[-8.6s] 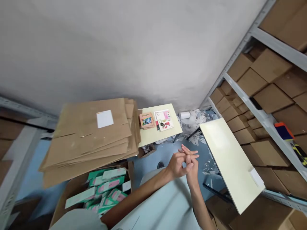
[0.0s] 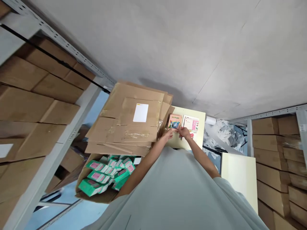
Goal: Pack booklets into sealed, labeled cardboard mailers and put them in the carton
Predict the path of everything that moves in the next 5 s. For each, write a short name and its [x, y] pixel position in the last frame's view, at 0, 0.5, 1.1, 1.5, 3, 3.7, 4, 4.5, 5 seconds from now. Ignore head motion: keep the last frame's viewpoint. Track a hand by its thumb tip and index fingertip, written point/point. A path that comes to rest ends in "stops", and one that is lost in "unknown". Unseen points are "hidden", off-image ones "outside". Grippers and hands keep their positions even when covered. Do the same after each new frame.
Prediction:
small pink picture booklet: [175, 122] [176, 123] [184, 138] [217, 167] outside outside outside outside outside
right hand: [177, 128]/[179, 132] [178, 129]/[177, 133] [185, 142]/[186, 146] [212, 175]/[208, 174] outside outside outside outside outside

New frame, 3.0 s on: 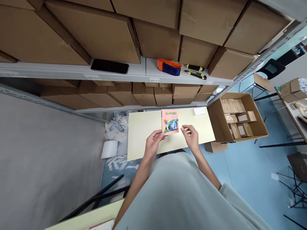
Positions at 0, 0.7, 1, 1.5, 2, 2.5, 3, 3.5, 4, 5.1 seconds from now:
small pink picture booklet: [170, 121] [162, 120] [157, 122] [149, 128] [152, 140] [149, 140] [143, 142] [142, 140] [143, 142] [154, 141]
left hand: [165, 133]/[164, 131] [158, 124]/[160, 125] [153, 126]/[155, 127] [158, 141]/[158, 135] [150, 139]/[151, 141] [151, 141]/[152, 144] [150, 140]/[150, 145] [149, 139]/[150, 144] [156, 142]/[158, 142] [154, 142]/[159, 139]
right hand: [181, 129]/[181, 127] [171, 126]/[169, 125] [169, 126]/[170, 121] [163, 131]/[161, 131] [165, 134]/[162, 135] [163, 140]/[161, 131] [164, 144]/[160, 132] [168, 137]/[164, 127] [170, 141]/[164, 129] [175, 144]/[174, 132]

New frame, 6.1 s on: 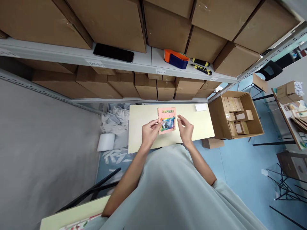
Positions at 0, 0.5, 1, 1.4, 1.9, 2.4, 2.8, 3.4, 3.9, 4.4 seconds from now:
small pink picture booklet: [167, 120] [169, 120] [167, 116] [171, 118] [162, 123] [143, 118] [137, 112] [139, 112] stops
translucent white wrapping sheet: hidden hidden hidden hidden hidden [141, 118] [141, 118] [153, 125] [167, 126] [188, 126]
left hand: [165, 122]/[164, 121] [165, 121]/[164, 119] [164, 120]/[164, 120] [164, 121]/[162, 116] [153, 122]/[155, 122] [139, 125]/[137, 121] [130, 120]/[129, 116] [128, 135]/[129, 136] [141, 135]/[140, 136] [167, 130]/[166, 131]
right hand: [176, 120]/[176, 117] [175, 120]/[172, 120] [175, 118]/[176, 114] [174, 117]/[172, 118] [168, 122]/[166, 123] [148, 120]/[148, 116] [143, 117]/[143, 114] [171, 126]/[171, 127] [186, 128]/[186, 129] [204, 127]/[204, 128]

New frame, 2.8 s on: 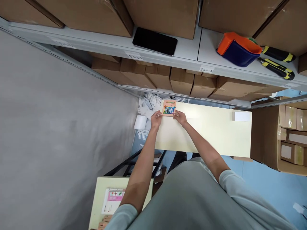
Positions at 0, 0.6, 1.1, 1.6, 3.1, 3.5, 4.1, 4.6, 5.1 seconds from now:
small pink picture booklet: [168, 108] [171, 108] [171, 108] [171, 108] [173, 109] [209, 126] [226, 137] [225, 136] [230, 135]
translucent white wrapping sheet: [174, 131] [185, 137] [202, 146] [224, 144] [216, 135] [216, 135] [216, 135] [222, 140] [228, 132]
left hand: [161, 116]/[161, 111] [158, 130]/[158, 130] [169, 137]/[168, 138] [195, 136]/[194, 137] [172, 112]/[169, 111] [208, 129]/[205, 128] [223, 139]/[221, 141] [221, 139]/[220, 139] [232, 137]/[229, 137]
right hand: [174, 115]/[174, 111] [200, 131]/[199, 132] [218, 141]/[217, 141] [242, 145]/[240, 145] [197, 141]/[193, 136] [212, 136]/[209, 135] [232, 142]/[230, 143] [233, 139]/[232, 140] [233, 140]/[231, 140]

